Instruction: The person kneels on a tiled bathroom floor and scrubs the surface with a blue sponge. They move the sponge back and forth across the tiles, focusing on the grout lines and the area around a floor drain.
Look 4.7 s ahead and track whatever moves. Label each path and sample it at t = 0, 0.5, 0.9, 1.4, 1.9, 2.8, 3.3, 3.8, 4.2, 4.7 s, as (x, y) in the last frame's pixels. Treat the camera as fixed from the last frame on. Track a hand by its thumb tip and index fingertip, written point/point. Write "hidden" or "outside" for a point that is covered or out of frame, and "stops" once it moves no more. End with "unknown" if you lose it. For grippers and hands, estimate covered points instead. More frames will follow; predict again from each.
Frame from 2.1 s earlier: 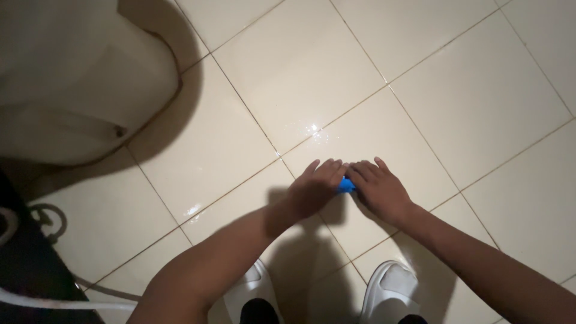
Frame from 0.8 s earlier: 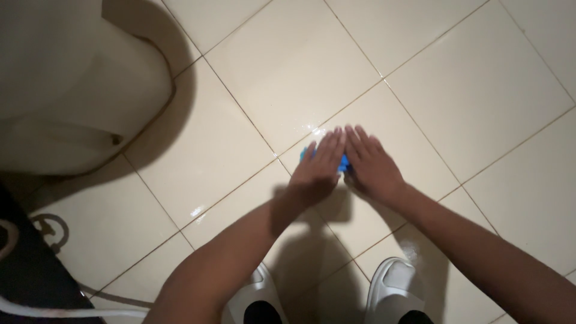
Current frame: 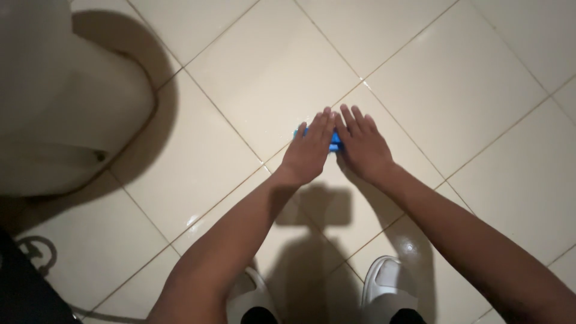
blue scrub brush: (328, 140) (351, 138) (355, 162) (354, 154) (341, 141) (308, 153) (309, 159) (311, 165) (309, 137) (311, 142)
left hand: (319, 149)/(329, 117) (339, 144)/(352, 114) (341, 166)/(355, 137) (338, 160)/(350, 130) (330, 147)/(339, 118) (296, 160)/(300, 130) (298, 163)/(299, 137) (301, 172)/(301, 143) (294, 151)/(301, 117) (301, 153)/(306, 122)
right hand: (341, 152)/(338, 116) (362, 148)/(358, 114) (366, 173)/(361, 137) (365, 167)/(361, 132) (354, 152)/(351, 118) (323, 158)/(308, 129) (327, 163)/(311, 136) (324, 172)/(313, 144) (322, 146)/(311, 115) (327, 150)/(313, 121)

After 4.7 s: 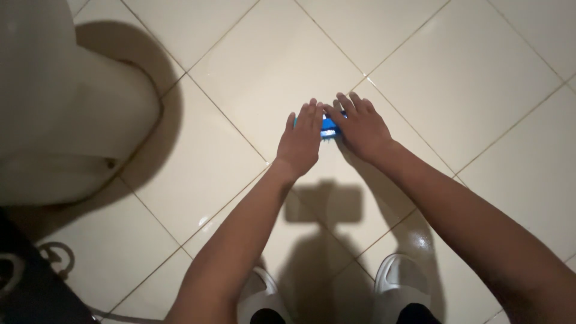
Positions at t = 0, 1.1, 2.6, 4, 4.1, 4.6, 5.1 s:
blue scrub brush: (325, 126) (363, 140) (399, 121) (349, 157) (348, 160) (348, 133) (349, 132)
left hand: (315, 138)/(319, 107) (356, 149)/(362, 118) (393, 137)/(394, 96) (344, 174)/(362, 136) (346, 174)/(364, 135) (343, 131)/(355, 107) (343, 130)/(357, 106)
right hand: (341, 133)/(327, 105) (376, 152)/(372, 121) (404, 144)/(400, 97) (350, 178)/(361, 141) (343, 177)/(362, 139) (337, 144)/(359, 109) (342, 139)/(364, 108)

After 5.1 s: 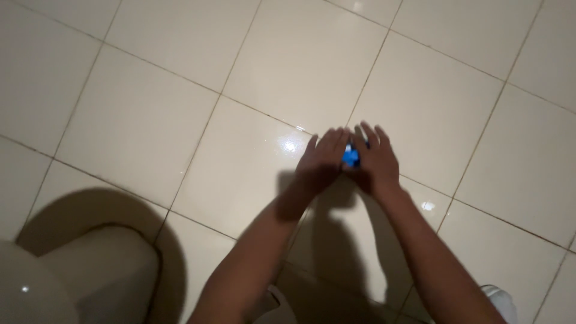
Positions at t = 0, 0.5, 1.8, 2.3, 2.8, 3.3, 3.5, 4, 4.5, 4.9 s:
blue scrub brush: (348, 157) (341, 167) (331, 168) (337, 161) (346, 165) (346, 168) (353, 149) (349, 142) (352, 156) (346, 178)
left hand: (342, 156)/(345, 129) (335, 173)/(335, 143) (330, 179)/(327, 142) (333, 174)/(339, 133) (339, 175)/(350, 134) (339, 177)/(346, 137) (345, 159)/(351, 119) (341, 156)/(346, 116) (352, 169)/(348, 132) (346, 184)/(338, 156)
right hand: (345, 166)/(353, 129) (341, 179)/(342, 142) (351, 182)/(332, 150) (356, 181)/(343, 147) (361, 189)/(356, 153) (360, 187)/(353, 152) (364, 169)/(360, 135) (361, 166)/(356, 130) (367, 174)/(353, 138) (366, 189)/(343, 164)

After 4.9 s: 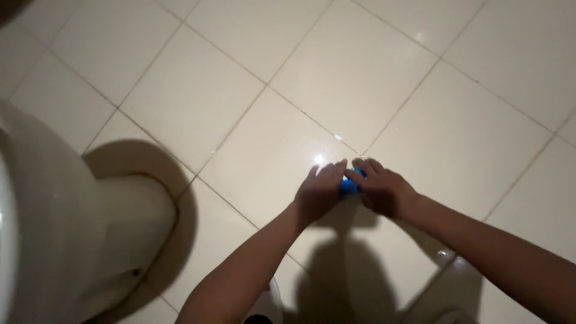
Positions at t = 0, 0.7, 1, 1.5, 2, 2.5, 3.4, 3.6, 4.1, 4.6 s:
blue scrub brush: (347, 182) (339, 167) (339, 177) (343, 169) (337, 184) (361, 174) (370, 121) (373, 119) (394, 139) (387, 143)
left hand: (347, 189)/(342, 159) (342, 178)/(329, 146) (340, 187)/(330, 159) (341, 183)/(334, 149) (335, 198)/(338, 164) (353, 183)/(357, 149) (352, 119)/(361, 98) (355, 116)/(363, 96) (376, 132)/(387, 114) (368, 139)/(382, 123)
right hand: (367, 195)/(346, 168) (358, 176)/(335, 150) (358, 187)/(338, 163) (361, 180)/(347, 154) (355, 200)/(346, 174) (377, 189)/(376, 163) (392, 120)/(383, 105) (395, 121)/(386, 102) (420, 138)/(408, 123) (412, 150)/(401, 132)

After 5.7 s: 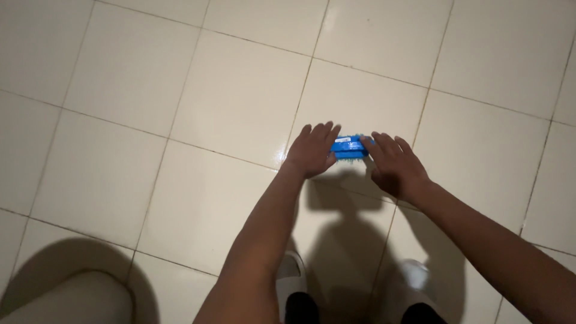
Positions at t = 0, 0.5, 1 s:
blue scrub brush: (346, 147) (342, 158) (341, 158)
left hand: (332, 156)/(336, 128) (333, 170)/(334, 137) (329, 169)/(337, 141)
right hand: (374, 171)/(364, 137) (364, 162)/(356, 144) (364, 169)/(349, 143)

